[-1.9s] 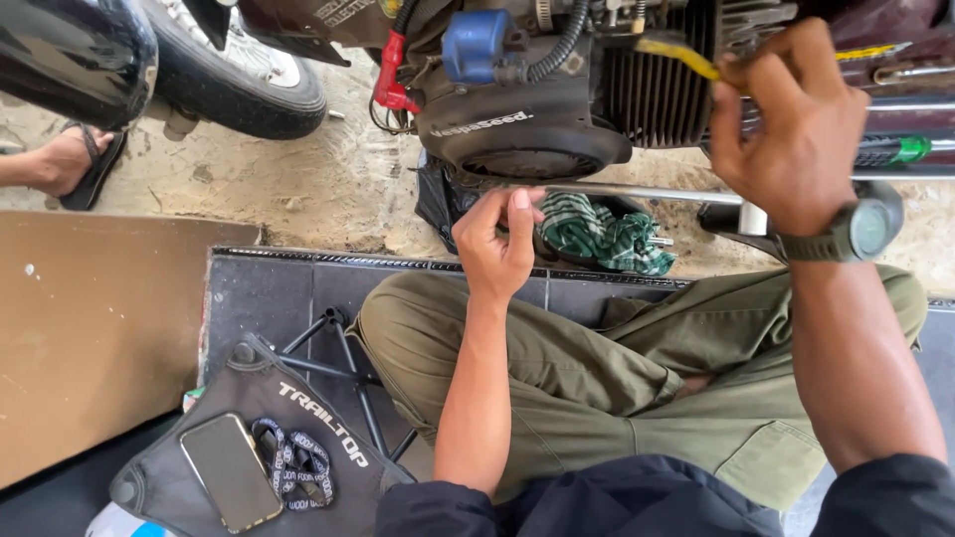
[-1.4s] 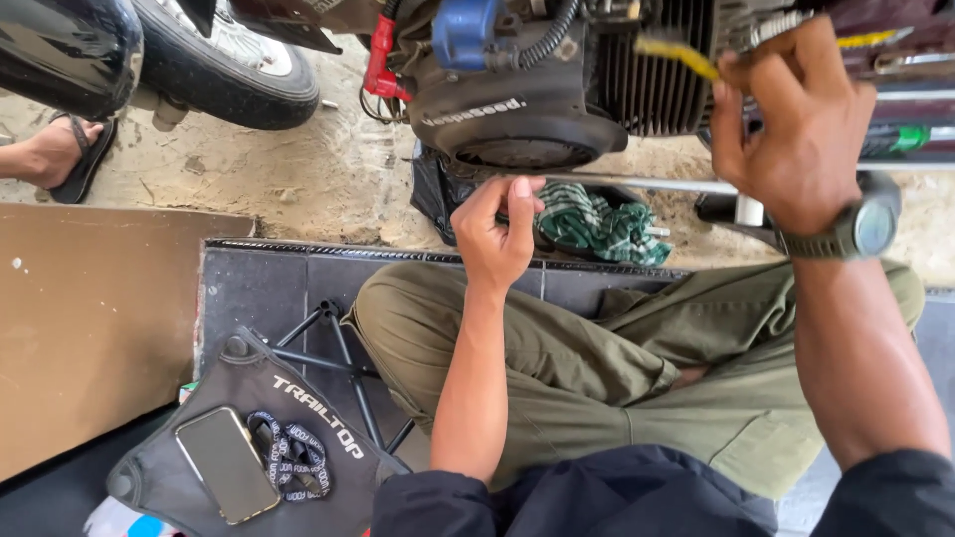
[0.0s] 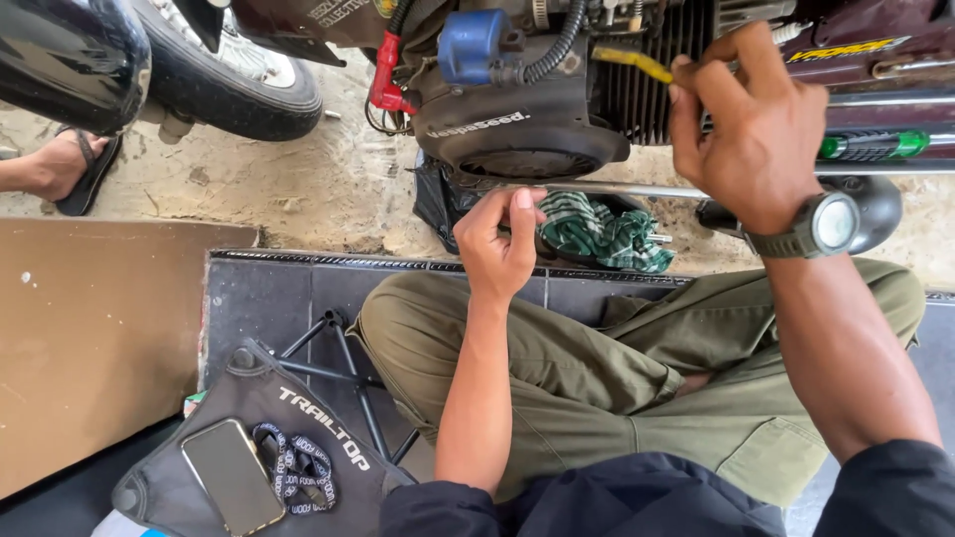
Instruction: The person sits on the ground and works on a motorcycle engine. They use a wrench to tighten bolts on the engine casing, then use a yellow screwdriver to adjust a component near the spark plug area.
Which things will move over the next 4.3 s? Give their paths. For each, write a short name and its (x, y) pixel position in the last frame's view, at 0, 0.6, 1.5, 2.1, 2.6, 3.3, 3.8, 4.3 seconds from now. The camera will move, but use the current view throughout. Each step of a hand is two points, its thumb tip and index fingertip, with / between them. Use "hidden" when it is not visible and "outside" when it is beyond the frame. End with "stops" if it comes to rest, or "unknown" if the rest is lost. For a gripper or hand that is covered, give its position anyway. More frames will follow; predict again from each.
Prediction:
yellow-handled wire brush: (666, 75) (669, 66) (690, 80) (663, 68) (700, 71) (703, 65) (682, 93) (654, 69)
right hand: (678, 79)/(697, 85) (685, 78)/(692, 71) (710, 92)/(721, 93) (673, 78)/(687, 70) (712, 82)/(728, 83) (719, 80)/(728, 75) (696, 106)/(705, 96) (664, 73)/(694, 90)

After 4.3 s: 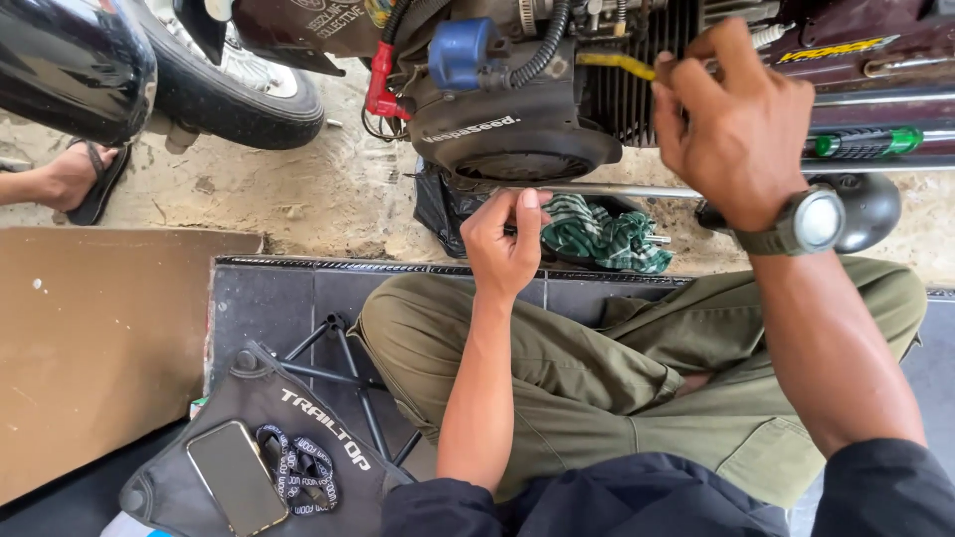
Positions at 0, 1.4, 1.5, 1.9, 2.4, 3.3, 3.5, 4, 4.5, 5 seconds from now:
yellow-handled wire brush: (646, 72) (686, 64) (668, 65) (660, 64) (666, 71) (656, 73) (679, 74) (686, 146) (631, 182) (562, 178)
left hand: (531, 196)/(548, 201) (525, 197)/(547, 202) (525, 196)/(547, 201) (528, 199)/(548, 204) (430, 222)/(489, 209) (368, 240)/(419, 209) (366, 240)/(415, 209) (365, 234)/(415, 207) (303, 223)/(349, 192) (310, 228)/(349, 200)
right hand: (656, 75)/(686, 91) (701, 74)/(713, 70) (680, 70)/(698, 73) (673, 68)/(687, 67) (681, 73)/(692, 77) (671, 82)/(679, 78) (693, 83)/(703, 79) (699, 143)/(678, 145) (650, 198)/(643, 181) (586, 196)/(575, 190)

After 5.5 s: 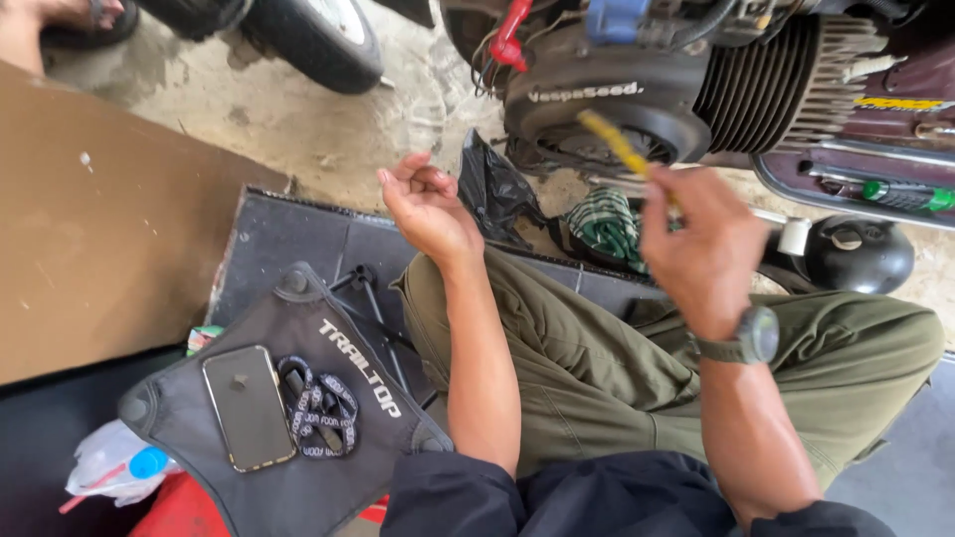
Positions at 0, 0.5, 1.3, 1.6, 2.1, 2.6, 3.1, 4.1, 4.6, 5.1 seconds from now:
yellow-handled wire brush: (636, 161) (636, 154) (638, 154) (613, 154) (560, 169) (585, 158) (588, 159) (619, 158) (615, 169) (615, 156)
right hand: (654, 185)/(645, 180) (661, 172)/(648, 150) (646, 155)/(661, 158) (619, 156)/(639, 159) (557, 168)/(566, 169) (585, 161)/(596, 160) (590, 169)/(604, 163) (638, 164)/(640, 168) (630, 168)/(634, 177) (631, 163)/(637, 163)

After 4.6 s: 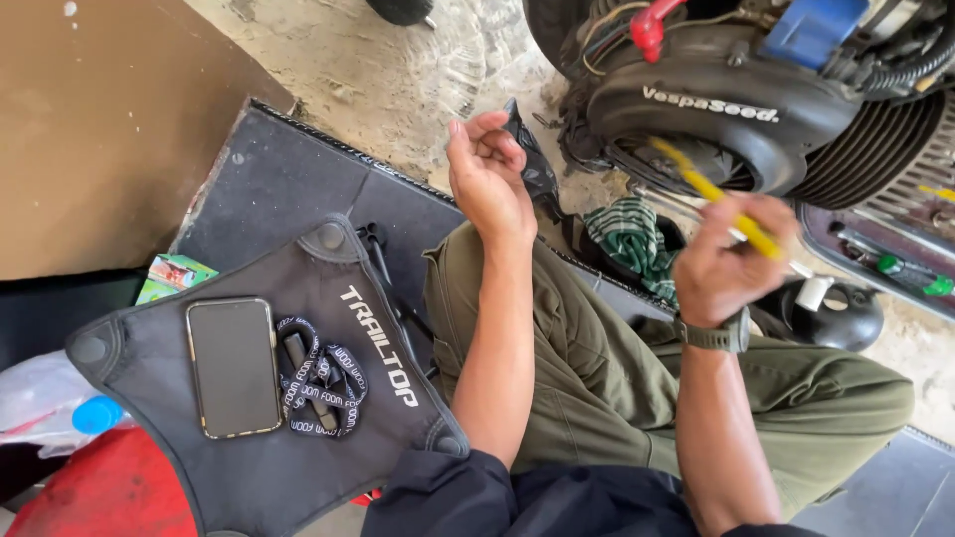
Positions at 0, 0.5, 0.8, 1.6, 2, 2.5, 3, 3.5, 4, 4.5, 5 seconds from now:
yellow-handled wire brush: (715, 195) (729, 184) (732, 168) (798, 161) (768, 150) (844, 147) (949, 174) (855, 173) (913, 250) (683, 174) (660, 178)
left hand: (452, 128)/(504, 117) (454, 128)/(505, 118) (457, 128)/(509, 116) (454, 126)/(505, 116) (457, 128)/(508, 117) (466, 127)/(515, 117) (464, 128)/(511, 120) (469, 126)/(520, 117) (490, 128)/(538, 123) (466, 126)/(507, 116) (455, 137)/(505, 123)
right hand: (734, 199)/(733, 209) (746, 196)/(751, 197) (748, 191)/(760, 179) (831, 176)/(825, 184) (800, 168)/(801, 172) (890, 164)/(866, 167) outside (911, 187)/(875, 181) (952, 274)/(928, 267) (688, 170)/(687, 169) (649, 181)/(653, 169)

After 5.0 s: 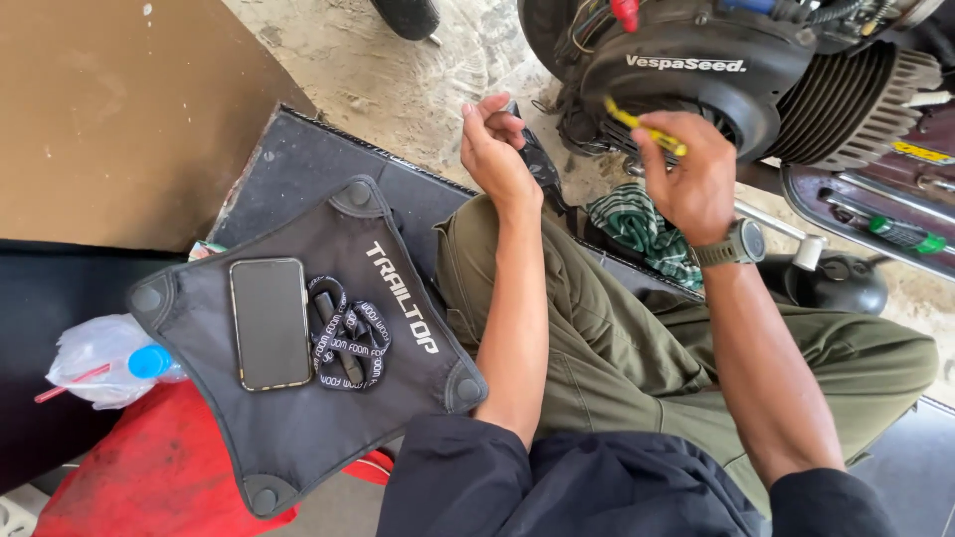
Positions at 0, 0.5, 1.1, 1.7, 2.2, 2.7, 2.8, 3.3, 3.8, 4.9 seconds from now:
yellow-handled wire brush: (646, 130) (799, 150) (950, 227) (865, 198) stops
screwdriver with yellow and black handle: hidden hidden hidden (685, 265) (685, 265) (694, 259) (704, 260) (768, 267) (674, 175) (579, 182)
left hand: (464, 112)/(507, 98) (505, 120)/(546, 111) (648, 186)/(641, 212) (629, 215)/(618, 191) (664, 220)/(633, 200) (633, 243)/(619, 224) (635, 239)/(624, 222) (677, 232)/(656, 223) (635, 211)/(634, 186) (568, 202)/(594, 218)
right hand: (637, 133)/(640, 123) (819, 142)/(821, 138) (941, 223)/outside (905, 205)/(920, 199) (694, 287)/(698, 296) (707, 276)/(705, 280) (718, 274)/(716, 273) (808, 259)/(808, 266) (774, 79)/(735, 139) (567, 187)/(572, 186)

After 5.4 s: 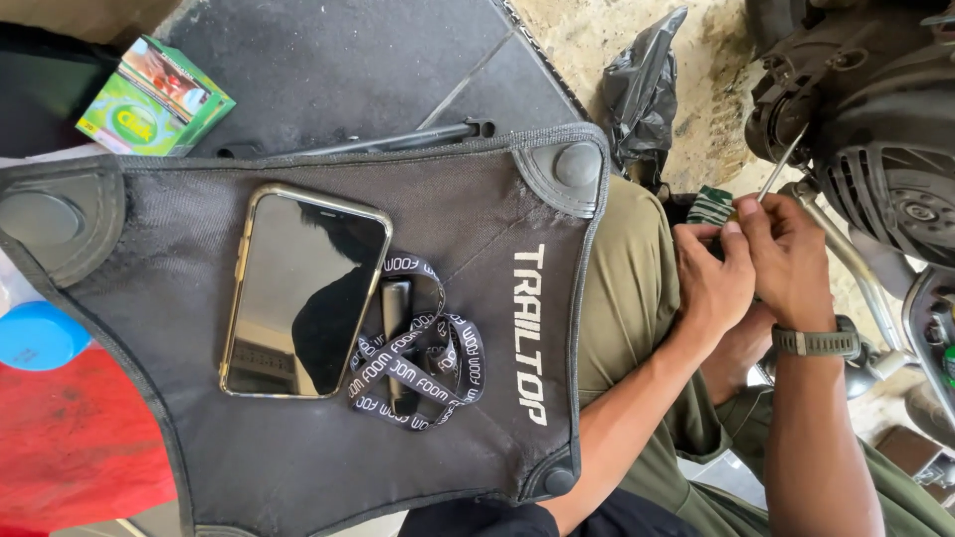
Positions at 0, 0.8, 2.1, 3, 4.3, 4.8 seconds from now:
screwdriver with yellow and black handle: (751, 207) (810, 221) (822, 175) (797, 163) (808, 166) (786, 162)
left hand: (729, 228)/(715, 239) (778, 251)/(763, 249) (784, 215)/(772, 202) (765, 207)/(723, 193) (735, 193)/(736, 220) (733, 207)/(699, 191)
right hand: (745, 202)/(739, 211) (806, 220)/(791, 207) (804, 171)/(792, 173) (808, 140)/(787, 155) (831, 188)/(793, 154) (839, 163)/(799, 112)

